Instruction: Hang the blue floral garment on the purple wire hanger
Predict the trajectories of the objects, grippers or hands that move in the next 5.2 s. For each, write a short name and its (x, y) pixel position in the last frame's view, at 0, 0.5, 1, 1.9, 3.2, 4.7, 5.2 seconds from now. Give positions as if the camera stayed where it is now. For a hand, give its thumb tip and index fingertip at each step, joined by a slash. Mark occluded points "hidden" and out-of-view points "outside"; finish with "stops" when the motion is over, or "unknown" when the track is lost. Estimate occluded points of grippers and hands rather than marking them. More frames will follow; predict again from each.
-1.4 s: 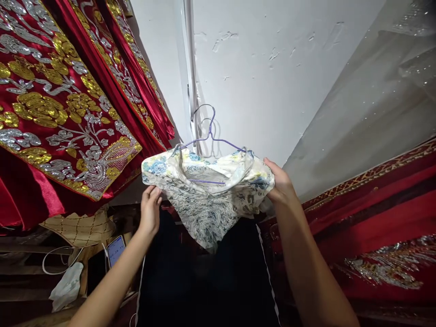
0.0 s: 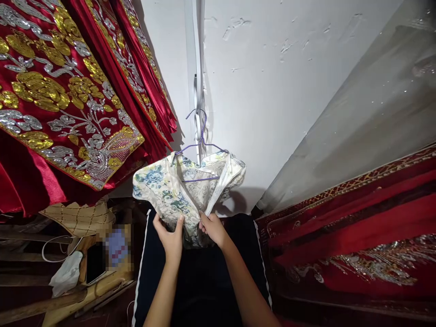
blue floral garment: (191, 193) (201, 190) (204, 199) (200, 198) (196, 234) (203, 203) (219, 195)
purple wire hanger: (201, 148) (201, 148) (201, 148) (201, 148) (201, 148) (216, 154) (206, 145)
left hand: (183, 217)/(165, 209) (201, 219)/(201, 221) (194, 200)/(193, 190) (194, 166)/(196, 168) (193, 201)/(198, 202) (167, 169)/(175, 164) (162, 163)/(160, 157)
right hand: (197, 211)/(200, 229) (199, 208)/(201, 218) (195, 163)/(193, 174) (199, 173)/(199, 185) (194, 218)/(189, 225) (238, 191)/(236, 189) unknown

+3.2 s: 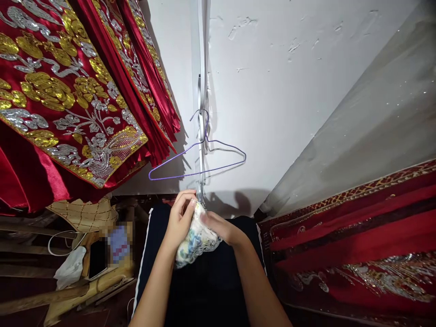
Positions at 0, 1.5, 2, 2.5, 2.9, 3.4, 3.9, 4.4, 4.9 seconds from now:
blue floral garment: (196, 236) (204, 205) (220, 197) (209, 194) (221, 186) (194, 266) (189, 216) (201, 191) (206, 190)
purple wire hanger: (202, 154) (217, 155) (208, 146) (203, 147) (222, 129) (169, 202) (173, 180) (199, 148) (198, 150)
left hand: (194, 202)/(199, 203) (168, 170)/(177, 164) (164, 164)/(162, 157) (158, 165)/(158, 168) (177, 152)/(177, 141) (183, 208)/(191, 202) (153, 173)/(154, 170) (196, 203)/(199, 195) (195, 223)/(206, 221)
right hand: (194, 220)/(189, 226) (240, 193)/(237, 191) unknown

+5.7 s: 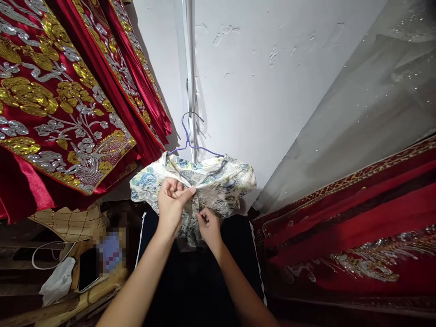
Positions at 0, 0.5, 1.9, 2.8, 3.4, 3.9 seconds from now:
blue floral garment: (198, 193) (194, 194) (202, 205) (199, 238) (188, 209) (190, 205)
purple wire hanger: (190, 149) (190, 149) (205, 157) (192, 158) (192, 158) (201, 159)
left hand: (196, 189)/(177, 190) (196, 167)/(178, 164) (161, 168)/(164, 170) (181, 207)/(191, 203) (154, 213)/(148, 221) (156, 173)/(165, 169)
right hand: (199, 214)/(201, 220) (206, 193)/(208, 183) (249, 196)/(248, 203) (189, 208)/(187, 213) (207, 180)/(206, 185) (211, 185)/(221, 189)

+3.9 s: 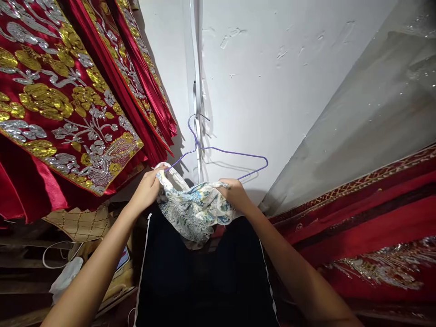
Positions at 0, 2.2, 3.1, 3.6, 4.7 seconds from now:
blue floral garment: (196, 207) (202, 249) (205, 225) (199, 195) (198, 192)
purple wire hanger: (208, 161) (163, 196) (202, 198) (198, 152) (201, 152)
left hand: (162, 175)/(170, 171) (180, 179)/(183, 190) (175, 194)/(180, 176) (172, 198)/(166, 189) (196, 226)/(194, 220)

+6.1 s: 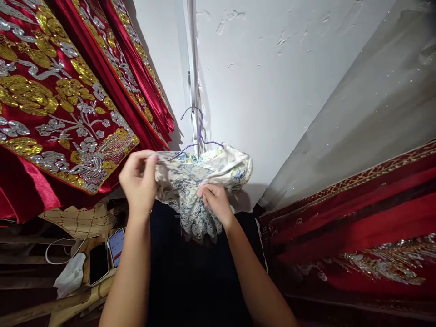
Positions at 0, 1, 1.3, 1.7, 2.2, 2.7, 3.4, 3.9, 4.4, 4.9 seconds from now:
blue floral garment: (199, 186) (211, 195) (210, 224) (213, 225) (196, 215) (200, 208) (199, 209) (215, 200) (211, 192) (224, 197)
purple wire hanger: (199, 145) (199, 145) (199, 145) (199, 145) (199, 145) (216, 157) (213, 156) (200, 146) (201, 145) (209, 143)
left hand: (154, 159)/(154, 157) (185, 201)/(187, 207) (209, 203)/(212, 207) (200, 215)/(201, 217) (168, 219)/(165, 224) (160, 197)/(165, 191) (168, 168)/(174, 162) (158, 161)/(159, 159) (158, 167)/(155, 176) (168, 158)/(175, 158)
right hand: (200, 186)/(199, 198) (210, 213)/(215, 223) (212, 194)/(205, 206) (208, 199)/(211, 199) (214, 182)/(220, 187) (229, 184)/(237, 189) (235, 187)/(236, 185) (265, 168)/(272, 166) (271, 155)/(256, 163) (291, 186)/(276, 191)

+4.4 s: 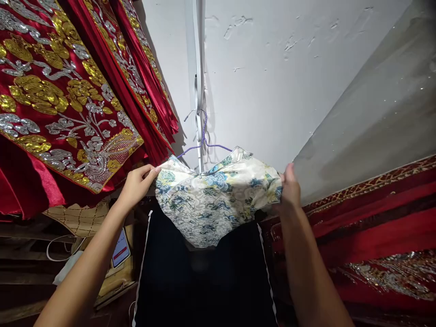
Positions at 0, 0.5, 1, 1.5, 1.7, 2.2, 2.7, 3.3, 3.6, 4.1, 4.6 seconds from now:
blue floral garment: (213, 195) (226, 201) (163, 261) (197, 193) (204, 192) (206, 194) (202, 190) (200, 190) (203, 192) (202, 197) (204, 199)
purple wire hanger: (204, 148) (214, 146) (158, 218) (182, 141) (197, 142) (196, 151) stops
left hand: (160, 169)/(157, 177) (171, 160)/(177, 160) (155, 234)/(161, 222) (156, 181)/(156, 170) (186, 200)/(190, 182) (203, 217)/(200, 195) (203, 219)/(200, 204) (207, 220)/(193, 210) (196, 189)/(180, 187) (202, 173)/(182, 168) (201, 181)/(185, 183)
right hand: (273, 160)/(258, 167) (294, 192)/(279, 196) (213, 197)/(211, 174) (241, 154)/(240, 156) (259, 159)/(259, 161) (261, 171)/(255, 174) (220, 214)/(222, 212) (206, 217)/(205, 219) (201, 218)/(203, 222) (213, 192)/(212, 181) (204, 173)/(203, 179)

